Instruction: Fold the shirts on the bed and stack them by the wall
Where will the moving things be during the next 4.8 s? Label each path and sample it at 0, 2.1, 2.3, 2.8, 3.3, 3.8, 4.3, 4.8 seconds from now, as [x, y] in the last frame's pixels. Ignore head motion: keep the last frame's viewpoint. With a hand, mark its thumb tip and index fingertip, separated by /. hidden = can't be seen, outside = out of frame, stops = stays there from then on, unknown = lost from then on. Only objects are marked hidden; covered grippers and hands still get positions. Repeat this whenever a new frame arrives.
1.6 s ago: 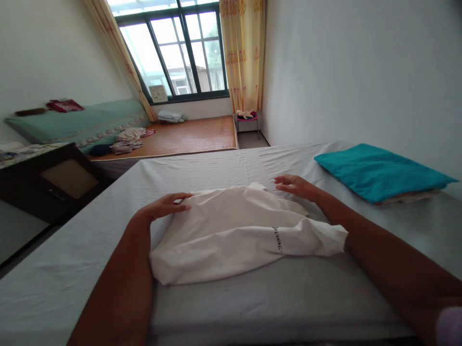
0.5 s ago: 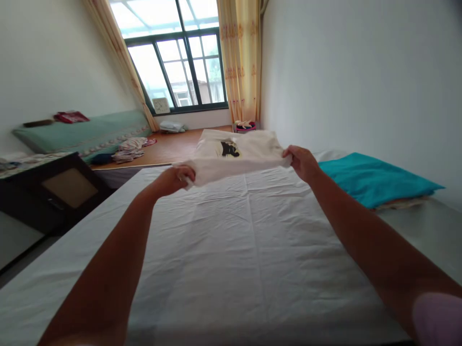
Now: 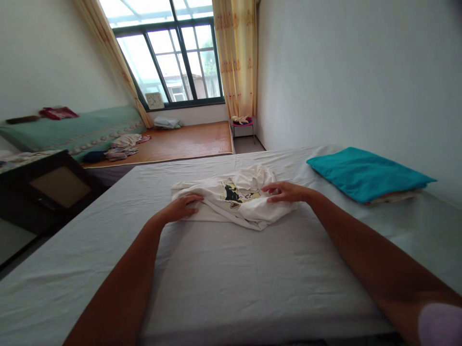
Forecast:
left hand: [200, 210]/[205, 200] [193, 162]/[186, 157] [200, 177]/[198, 174] [214, 217]/[217, 206] [183, 205]/[182, 201] [174, 209]/[180, 206] [199, 221]/[203, 221] [201, 242]/[205, 244]
right hand: [270, 202]/[263, 195] [259, 139]/[260, 134] [270, 161]/[271, 157] [275, 191]/[278, 192] [287, 194]/[288, 188] [288, 199]/[285, 193] [286, 235]/[272, 226] [300, 246]/[287, 241]

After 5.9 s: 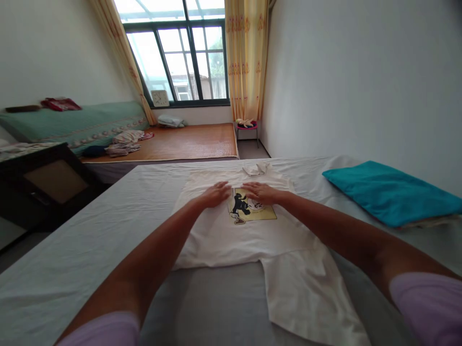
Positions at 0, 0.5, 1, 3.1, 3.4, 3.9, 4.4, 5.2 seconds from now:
white T-shirt with cat print: [242, 221] [242, 221] [242, 221] [240, 200] stops
left hand: [229, 194]/[230, 187] [212, 183]/[214, 176] [204, 179]/[200, 173] [183, 219]/[185, 213] [185, 218]/[186, 213] [187, 201]/[190, 198] [212, 213]/[205, 202] [212, 214]/[213, 203]
right hand: [247, 195]/[241, 188] [254, 179]/[252, 179] [263, 171]/[263, 167] [297, 207]/[297, 207] [283, 207]/[276, 203] [274, 202]/[269, 194] [274, 210]/[272, 196] [273, 210]/[267, 200]

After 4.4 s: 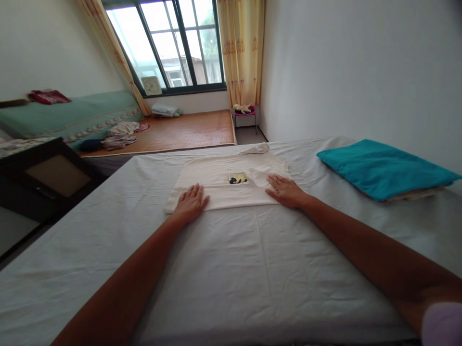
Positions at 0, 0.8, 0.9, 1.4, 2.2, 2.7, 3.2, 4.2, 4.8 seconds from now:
white T-shirt with cat print: [231, 184] [231, 184] [231, 184] [234, 185] [237, 185] [240, 193] [239, 193] [239, 198] [237, 199]
left hand: [207, 197]/[201, 187] [208, 197]/[209, 187] [201, 196]/[202, 187] [176, 196]/[170, 188] [175, 200]/[184, 190] [202, 193]/[206, 188] [216, 201]/[223, 193] [186, 184]/[191, 183] [177, 187]/[184, 181]
right hand: [267, 191]/[266, 179] [265, 192]/[260, 182] [272, 187]/[268, 178] [287, 190]/[295, 185] [294, 184]/[288, 182] [282, 171]/[282, 171] [259, 157]/[254, 153] [279, 168]/[282, 163] [281, 171]/[278, 167]

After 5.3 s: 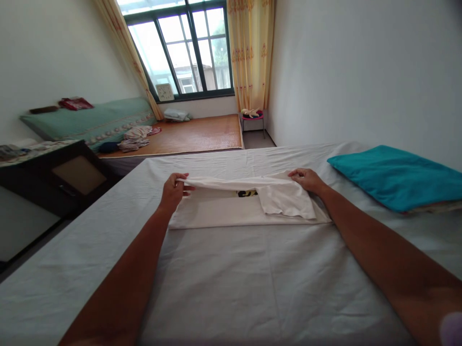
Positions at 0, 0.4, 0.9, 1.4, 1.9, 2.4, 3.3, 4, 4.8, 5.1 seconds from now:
white T-shirt with cat print: [247, 202] [247, 201] [246, 201] [247, 203] [244, 203] [244, 203] [244, 203] [243, 201] [267, 198] [280, 198]
left hand: [184, 182]/[185, 179] [187, 186]/[186, 187] [191, 192]/[197, 186] [192, 185]/[197, 180] [225, 194]/[228, 186] [204, 192]/[201, 184] [218, 198]/[222, 192] [188, 193]/[182, 188] [264, 172]/[266, 174] [308, 174]/[303, 174]
right hand: [292, 178]/[289, 177] [292, 177]/[289, 176] [293, 178]/[288, 171] [291, 176]/[287, 171] [267, 188]/[261, 182] [281, 183]/[280, 175] [240, 189]/[241, 180] [289, 189]/[286, 180] [318, 180]/[309, 176] [318, 180]/[310, 176]

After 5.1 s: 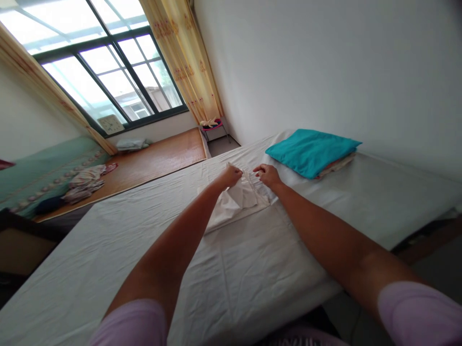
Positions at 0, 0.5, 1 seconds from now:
white T-shirt with cat print: [238, 199] [230, 207] [232, 200]
left hand: [244, 172]/[244, 173] [217, 186]/[221, 180] [208, 196]/[207, 190]
right hand: [260, 173]/[254, 171] [227, 192]/[219, 183] [247, 182]/[246, 175]

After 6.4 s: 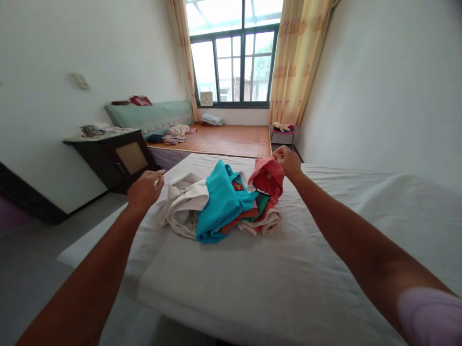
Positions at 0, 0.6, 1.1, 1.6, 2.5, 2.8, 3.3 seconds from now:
turquoise shirt: [222, 202] [227, 202] [206, 195] [173, 184] stops
coral printed shirt with cream trim: [267, 185] [275, 209] [275, 209] [275, 209] [275, 209] [278, 202] [278, 158]
green and pink striped shirt: [261, 204] [261, 204] [266, 206] [247, 148] [243, 191] stops
orange shirt: [242, 219] [242, 219] [242, 219] [228, 195] [216, 202] [211, 205] [211, 205]
left hand: [163, 173]/[163, 171] [213, 193]/[208, 196] unknown
right hand: [274, 150]/[274, 151] [251, 185]/[252, 188] [256, 198]/[263, 196] [249, 130]/[247, 138] [255, 192]/[256, 195] [270, 216]/[266, 217] [281, 124]/[278, 127]

